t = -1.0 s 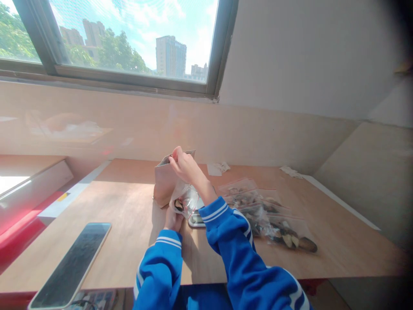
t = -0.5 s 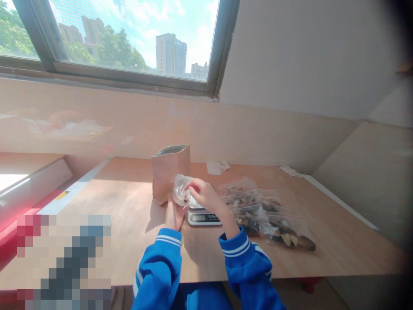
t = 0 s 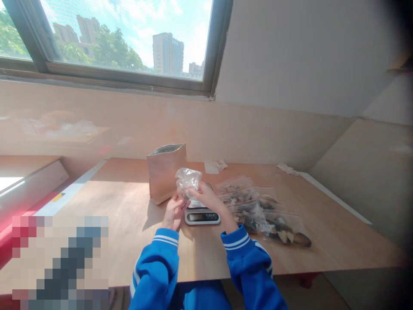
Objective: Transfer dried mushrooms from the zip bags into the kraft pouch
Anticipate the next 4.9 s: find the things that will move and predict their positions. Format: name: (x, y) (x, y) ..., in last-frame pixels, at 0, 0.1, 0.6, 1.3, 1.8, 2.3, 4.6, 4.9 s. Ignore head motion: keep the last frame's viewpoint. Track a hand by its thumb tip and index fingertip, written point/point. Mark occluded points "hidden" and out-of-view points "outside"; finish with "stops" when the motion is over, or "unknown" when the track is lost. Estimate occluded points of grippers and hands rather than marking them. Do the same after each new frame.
clear zip bag, nearly empty: (188, 184) (189, 183) (186, 188) (175, 184) (182, 183) (184, 188) (180, 210) (176, 212)
dark dried mushroom pieces: hidden hidden hidden (201, 184) (182, 132) (173, 152) hidden hidden
left hand: (185, 200)/(182, 190) (186, 198)/(183, 192) (184, 196)/(183, 194) (175, 195)/(173, 193) (179, 195)/(176, 194) (180, 195)/(178, 194) (174, 198)/(167, 197) (169, 197)/(160, 194)
right hand: (190, 189)/(189, 190) (189, 189)/(187, 190) (184, 196)/(182, 191) (200, 180)/(199, 178) (179, 136)/(177, 130) (174, 154)/(167, 154) (190, 224)/(193, 225) (189, 224)/(192, 226)

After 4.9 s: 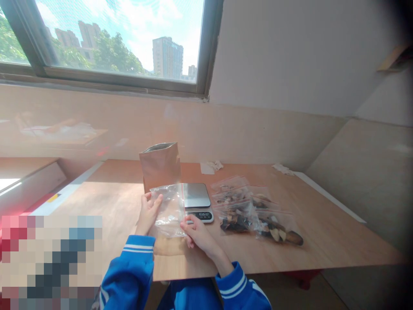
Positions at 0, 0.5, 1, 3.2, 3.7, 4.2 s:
clear zip bag, nearly empty: (168, 211) (163, 223) (164, 223) (155, 227) stops
clear zip bag of dried mushrooms: (237, 220) (237, 220) (237, 220) (166, 197) (162, 197) (165, 198)
left hand: (162, 197)/(154, 194) (158, 206)/(155, 199) (170, 219)/(169, 209) (165, 192)/(180, 194) (166, 193)/(180, 195) (164, 194)/(167, 190)
right hand: (181, 222)/(184, 225) (231, 208)/(225, 207) (247, 210)/(243, 209) (188, 190)/(188, 189) (173, 194)/(163, 192) (168, 199)/(166, 198)

